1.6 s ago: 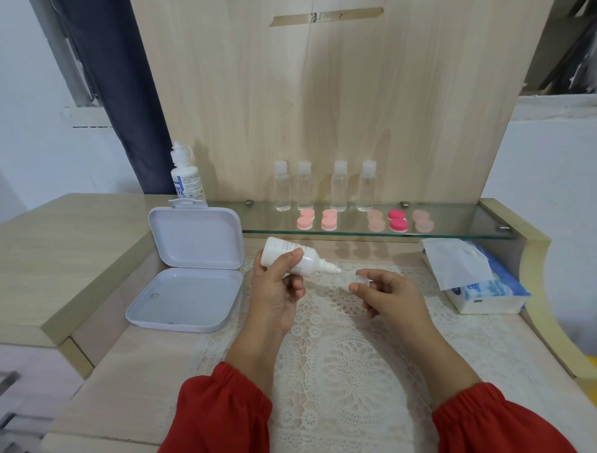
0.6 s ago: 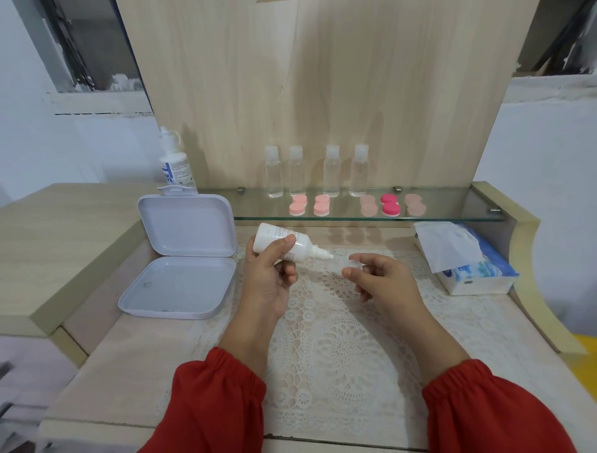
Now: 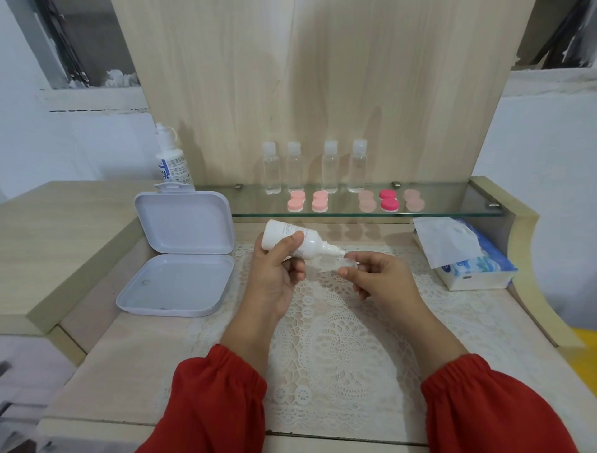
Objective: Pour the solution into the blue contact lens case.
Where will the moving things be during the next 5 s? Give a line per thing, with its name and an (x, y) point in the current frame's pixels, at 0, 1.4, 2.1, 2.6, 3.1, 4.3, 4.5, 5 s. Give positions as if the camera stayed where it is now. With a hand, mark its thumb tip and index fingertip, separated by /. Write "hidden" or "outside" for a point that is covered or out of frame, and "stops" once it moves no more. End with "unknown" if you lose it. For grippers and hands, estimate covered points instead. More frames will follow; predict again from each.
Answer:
white solution bottle: (297, 241) (298, 242) (299, 243) (283, 238) (288, 241) (308, 248) (307, 249) (314, 250)
white bottle cap: hidden hidden hidden (376, 263) (378, 265) (352, 252) (351, 251) (359, 256)
clear base of the blue lens case: (338, 263) (337, 265) (337, 265) (340, 291) stops
left hand: (303, 234)/(292, 230) (309, 240)/(294, 232) (308, 237)/(295, 232) (285, 230)/(280, 230) (290, 232)/(293, 236) (312, 240)/(314, 243) (311, 240)/(312, 242) (321, 252)/(311, 238)
right hand: (337, 271)/(342, 255) (336, 273)/(340, 256) (335, 273)/(341, 256) (337, 297)/(344, 279) (375, 270)/(371, 256) (356, 250)/(353, 240) (354, 250)/(349, 256) (366, 240)/(366, 279)

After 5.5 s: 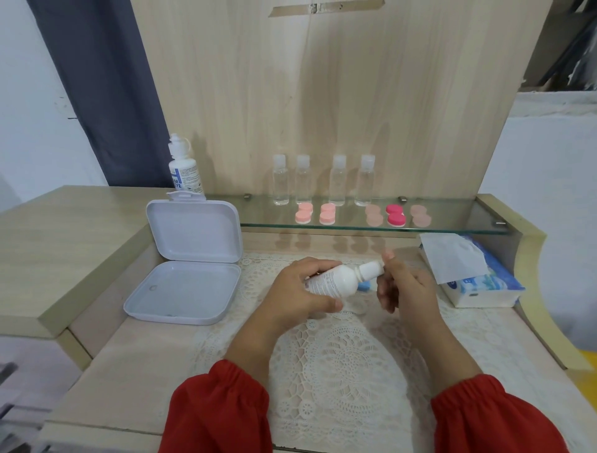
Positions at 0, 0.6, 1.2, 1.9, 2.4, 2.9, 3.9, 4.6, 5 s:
white solution bottle: (334, 282) (304, 260) (289, 261) stops
white bottle cap: (370, 270) (316, 234) (287, 232) stops
white lens case lid: (346, 280) (346, 280) (346, 280) (325, 291) (340, 298) stops
left hand: (343, 309)/(345, 264) (319, 273)/(304, 244) (318, 267)/(321, 246) (323, 289)/(330, 273) (345, 300)/(346, 285) (348, 301)/(346, 285) (345, 304)/(348, 279) (352, 306)/(348, 277) (353, 309)/(345, 277)
right hand: (381, 251)/(382, 293) (358, 283)/(368, 290) (355, 309)/(357, 296) (355, 310)/(357, 300) stops

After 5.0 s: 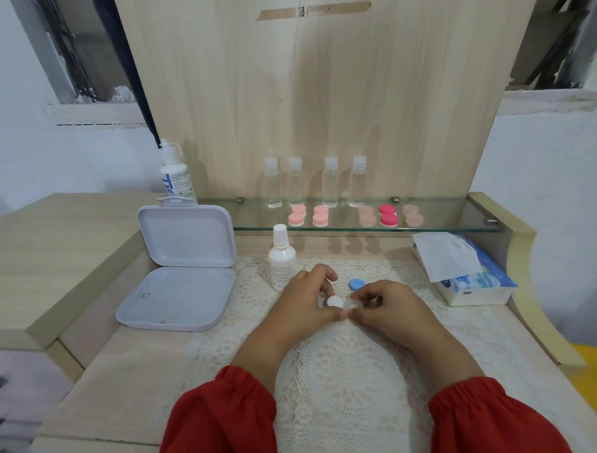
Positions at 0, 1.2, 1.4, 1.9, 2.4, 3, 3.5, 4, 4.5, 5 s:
blue lens case lid: (356, 284) (367, 289) (354, 298) (351, 301) stops
left hand: (348, 311)/(339, 278) (341, 311)/(341, 300) (339, 310)/(341, 299) (339, 310)/(340, 300) (339, 311)/(340, 300) (341, 311)/(341, 302) (339, 311)/(341, 303) (339, 310)/(340, 302) (339, 309)/(339, 303) (342, 309)/(338, 297)
right hand: (347, 311)/(348, 302) (364, 290)/(364, 283) (351, 301)/(350, 290) (347, 306)/(346, 289) (344, 310)/(343, 272) (344, 310)/(345, 266) (352, 310)/(344, 266) (354, 311)/(349, 264) (350, 310)/(344, 277) (353, 312)/(346, 278)

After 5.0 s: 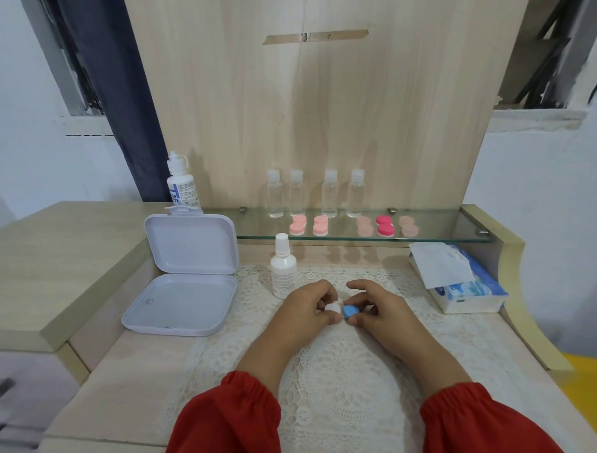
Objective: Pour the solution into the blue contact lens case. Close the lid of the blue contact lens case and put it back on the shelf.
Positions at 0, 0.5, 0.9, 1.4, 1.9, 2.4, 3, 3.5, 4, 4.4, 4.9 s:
clear base of the blue lens case: (341, 312) (342, 313) (349, 262) (339, 226) stops
white lens case lid: (333, 307) (333, 308) (344, 253) (338, 220) stops
blue lens case lid: (350, 311) (351, 314) (353, 266) (341, 227) stops
left hand: (340, 316)/(337, 304) (338, 313)/(331, 300) (310, 308)/(310, 302) stops
right hand: (352, 318)/(344, 285) (356, 321)/(344, 294) (346, 270)/(349, 255) (335, 224)/(339, 219) (336, 224)/(340, 218) (338, 224)/(341, 217) (338, 230)/(343, 216) (348, 276)/(350, 261) (375, 260)/(379, 249) (372, 234)/(375, 217) (366, 225)/(377, 226)

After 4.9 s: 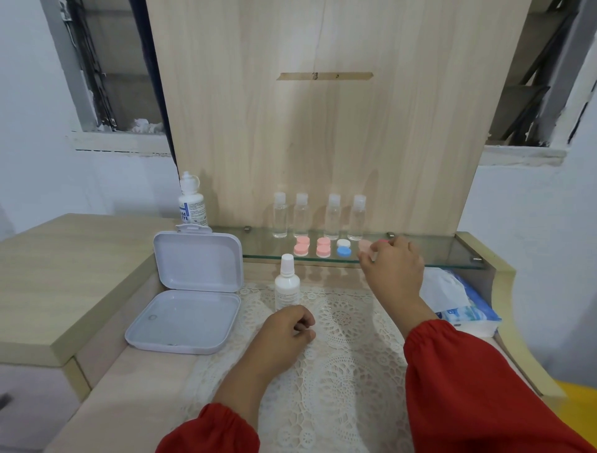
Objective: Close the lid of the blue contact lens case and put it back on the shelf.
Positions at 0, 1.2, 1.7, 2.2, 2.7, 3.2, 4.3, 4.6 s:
clear base of the pale pink lens case: (367, 251) (347, 331) stops
pale pink lens case lid: (365, 245) (341, 327) stops
pale pink lens case lid: (368, 254) (354, 330) stops
left hand: (311, 330)/(314, 326) (342, 322)/(346, 306) (353, 329)/(334, 318) (346, 325)/(344, 315) (343, 324)/(348, 308) (346, 326)/(344, 320) stops
right hand: (368, 249)/(377, 249) (351, 328)/(350, 314) stops

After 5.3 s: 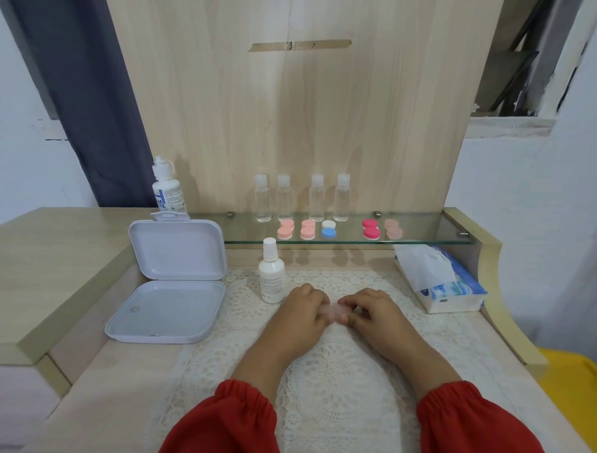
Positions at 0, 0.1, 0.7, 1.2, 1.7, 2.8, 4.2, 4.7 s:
pale pink lens case lid: (326, 309) (325, 305) (327, 293) stops
pale pink lens case lid: (341, 313) (342, 313) (341, 312) (340, 311) (339, 310) (340, 310) (351, 297) (345, 297)
left hand: (330, 309)/(330, 301) (329, 300)/(327, 295) (305, 294)/(320, 284) (331, 313)/(327, 303) (330, 311)/(329, 302) (330, 311)/(327, 301) (331, 311)/(328, 301) (324, 307)/(319, 300)
right hand: (338, 311)/(334, 298) (338, 311)/(334, 298) (339, 311)/(335, 296) (333, 310)/(341, 305) (344, 308)/(332, 298) (341, 319)/(335, 300) (348, 301)/(345, 293) (357, 297)/(346, 292)

